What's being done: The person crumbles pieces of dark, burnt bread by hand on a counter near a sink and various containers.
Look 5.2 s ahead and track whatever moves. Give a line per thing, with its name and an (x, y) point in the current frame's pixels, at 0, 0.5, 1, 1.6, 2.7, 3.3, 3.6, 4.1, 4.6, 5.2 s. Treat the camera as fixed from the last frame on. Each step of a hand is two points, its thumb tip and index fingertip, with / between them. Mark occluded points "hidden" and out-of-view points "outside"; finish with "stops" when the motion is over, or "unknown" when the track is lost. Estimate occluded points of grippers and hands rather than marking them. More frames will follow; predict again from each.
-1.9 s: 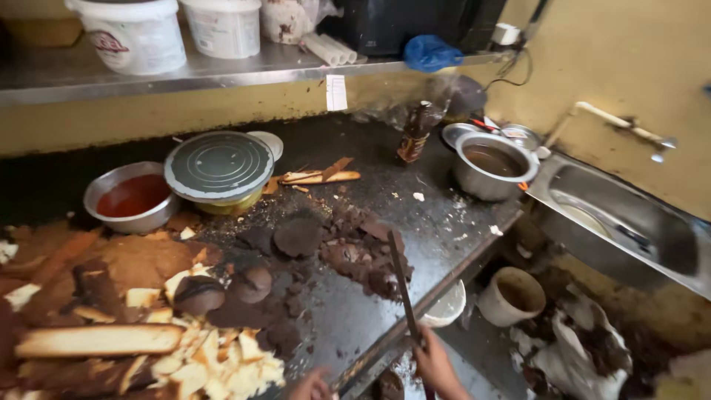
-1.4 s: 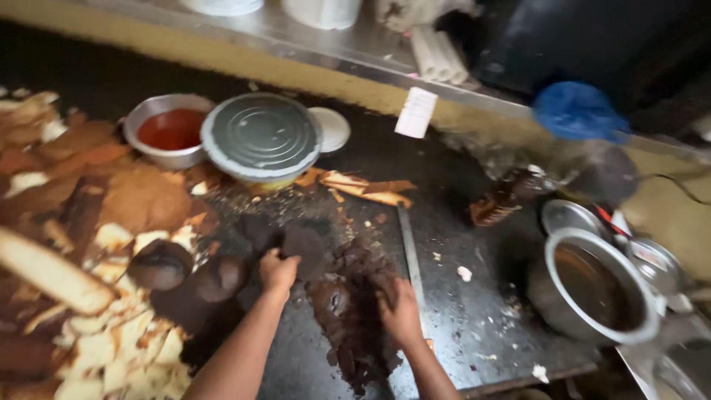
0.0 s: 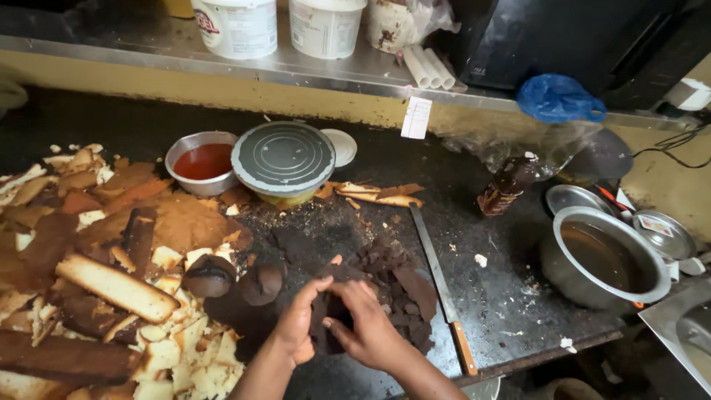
large dark round bread slice: (331, 308) (340, 292) (333, 283) (337, 275) (313, 293) (334, 301) (336, 289) (330, 302) (340, 294) (340, 295)
left hand: (323, 278)/(341, 258) (323, 275)/(329, 259) (326, 271)/(344, 277) (324, 269)/(336, 275) (294, 283)/(313, 277) (326, 285)/(336, 280) (314, 274)/(335, 273) (322, 287)/(339, 291) (322, 271)/(348, 284) (330, 273)/(350, 288)
right hand: (327, 323)/(330, 291) (330, 299)/(335, 278) (325, 296)/(336, 277) (319, 298)/(330, 291) (327, 311)/(337, 277) (335, 314)/(342, 291) (339, 307)/(347, 291) (331, 317)/(334, 303) (332, 322)/(333, 306) (333, 336)/(333, 316)

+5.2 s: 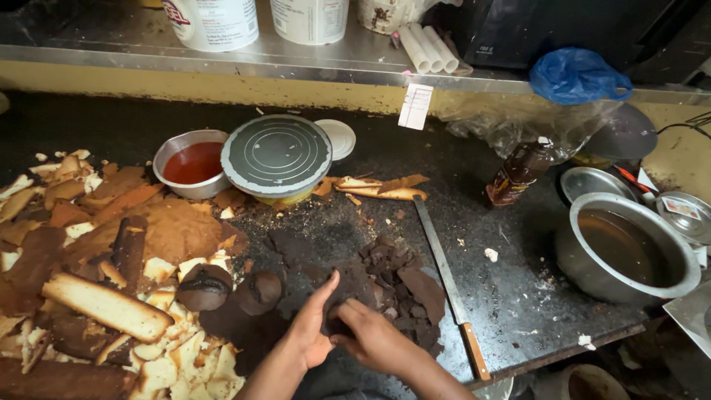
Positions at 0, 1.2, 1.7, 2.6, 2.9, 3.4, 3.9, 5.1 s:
large dark round bread slice: (341, 304) (331, 294) (334, 298) (333, 317) (322, 324) (320, 322) (323, 328) (313, 340)
left hand: (331, 276)/(354, 289) (309, 284)/(330, 269) (317, 286)/(331, 270) (313, 300)/(332, 294) (304, 305)/(325, 298) (296, 308)/(310, 298) (299, 312)/(322, 310) (275, 319)/(301, 310)
right hand: (337, 344)/(336, 323) (336, 312)/(347, 291) (340, 316)/(345, 304) (336, 337)/(337, 321) (329, 355)/(329, 330) (315, 361)/(315, 337) (320, 369)/(313, 353) (350, 339)/(347, 335)

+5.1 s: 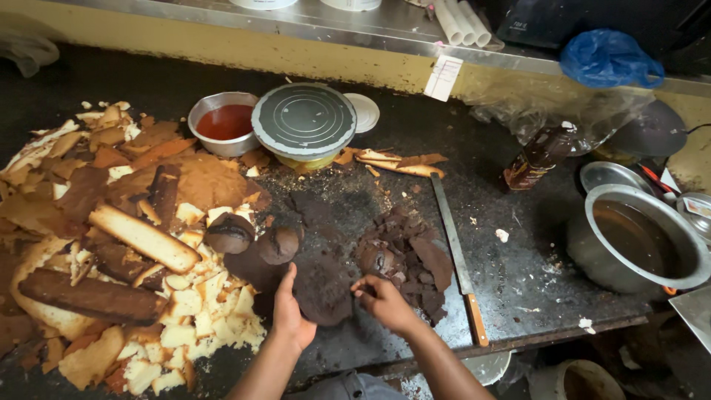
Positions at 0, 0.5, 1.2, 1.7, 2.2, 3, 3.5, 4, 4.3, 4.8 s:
large dark round bread slice: (323, 291) (327, 299) (332, 287) (320, 272) (294, 235) (241, 186) stops
small dark rounded bread piece: (279, 244) (279, 244) (279, 244) (279, 244) (278, 238) (278, 229) (328, 266) (334, 265) (335, 267) (332, 248)
left hand: (290, 266)/(315, 263) (298, 271)/(325, 269) (315, 260)/(340, 259) (313, 248)/(334, 249) (256, 227)/(279, 221) (287, 237)/(280, 215) (323, 243)/(340, 242) (326, 241)/(342, 234) (327, 244)/(342, 238) (320, 232)/(335, 228)
right hand: (357, 296)/(354, 293) (358, 276)/(358, 262) (330, 280)/(324, 257) (325, 266)/(322, 254) (359, 271)/(362, 270) (369, 293)/(373, 266) (326, 269)/(328, 239) (332, 270)/(336, 245) (330, 273)/(334, 259) (327, 265)/(328, 247)

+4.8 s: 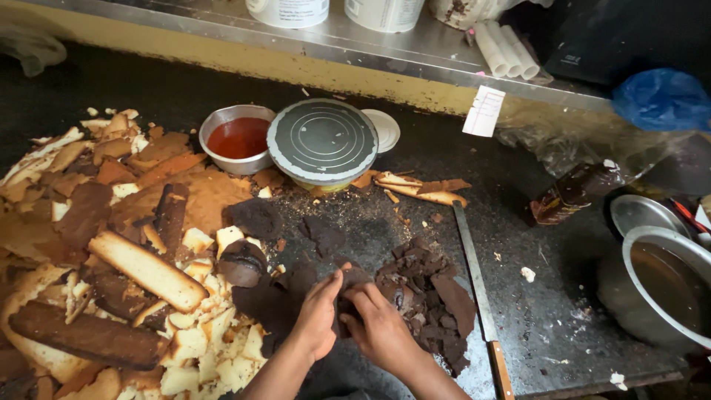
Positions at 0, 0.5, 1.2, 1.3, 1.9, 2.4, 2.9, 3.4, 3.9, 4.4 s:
small dark rounded bread piece: (350, 294) (345, 314) (282, 237) (274, 243) stops
dark brown bread disc: (395, 295) (395, 295) (395, 295) (395, 295) (395, 295) (395, 295) (384, 282) (375, 270) (336, 271) (336, 271)
left hand: (336, 275)/(352, 267) (333, 287)/(349, 284) (249, 217)/(280, 214) (255, 229)/(244, 219) (352, 324)/(347, 306) (391, 337)/(389, 313) (416, 327)/(421, 295) (362, 268)/(356, 258) (395, 310)/(384, 287) (365, 309)/(381, 293)
right hand: (346, 321)/(348, 301) (346, 341)/(345, 323) (396, 317)/(390, 310) (401, 316)/(400, 309) (359, 346)/(361, 325) (447, 291)/(440, 288) (402, 358)/(412, 339) (400, 360)/(406, 356) (411, 308)/(409, 302) (371, 306)/(374, 288)

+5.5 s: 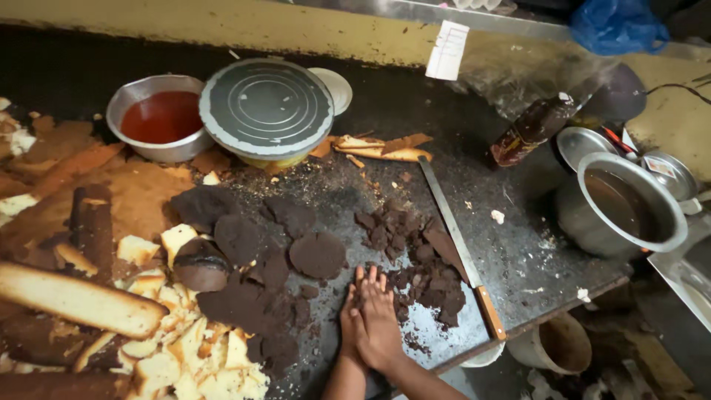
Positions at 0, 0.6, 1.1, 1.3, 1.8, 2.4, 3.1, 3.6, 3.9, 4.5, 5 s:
dark brown bread disc: (318, 254) (318, 254) (318, 254) (318, 254) (318, 254) (318, 254) (309, 248) (302, 232) stops
heap of dark bread scraps: (404, 269) (408, 266) (407, 264) (403, 270) (418, 261) (419, 262) (403, 280) (395, 267) (397, 266) (397, 263) (402, 256)
left hand: (350, 289)/(364, 268) (356, 290)/(380, 279) (349, 284)/(375, 277) (338, 291)/(354, 271) (360, 269)/(375, 258) (340, 276)/(360, 256) (327, 280)/(329, 256) (341, 299)/(337, 267) (351, 298)/(354, 279) (364, 262)/(382, 256) (373, 234)/(388, 233)
right hand: (354, 306)/(364, 276) (360, 273)/(373, 248) (350, 284)/(350, 258) (354, 316)/(354, 284) (376, 289)/(368, 257) (370, 300)/(359, 267) (389, 333)/(401, 297) (414, 312)/(411, 298) (405, 303)/(419, 285) (403, 253)/(399, 248) (402, 250)/(403, 229)

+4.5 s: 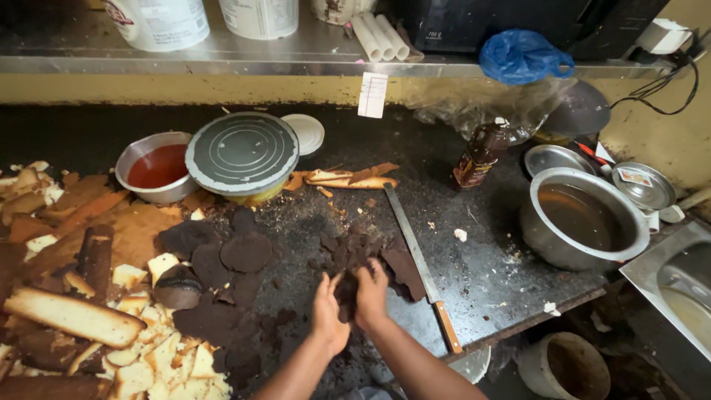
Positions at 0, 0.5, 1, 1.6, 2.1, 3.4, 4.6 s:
heap of dark bread scraps: (353, 278) (348, 269) (346, 265) (349, 272) (345, 271) (359, 282) (363, 277)
left hand: (322, 278)/(344, 272) (326, 251)/(344, 250) (315, 244)/(332, 230) (318, 256)/(340, 247) (310, 261)/(329, 244) (327, 285)/(342, 267) (334, 294)/(355, 290)
right hand: (359, 269)/(356, 264) (341, 263)/(344, 245) (327, 260)/(322, 240) (326, 270)/(321, 250) (318, 273)/(309, 249) (333, 308)/(325, 278) (336, 296)/(333, 267)

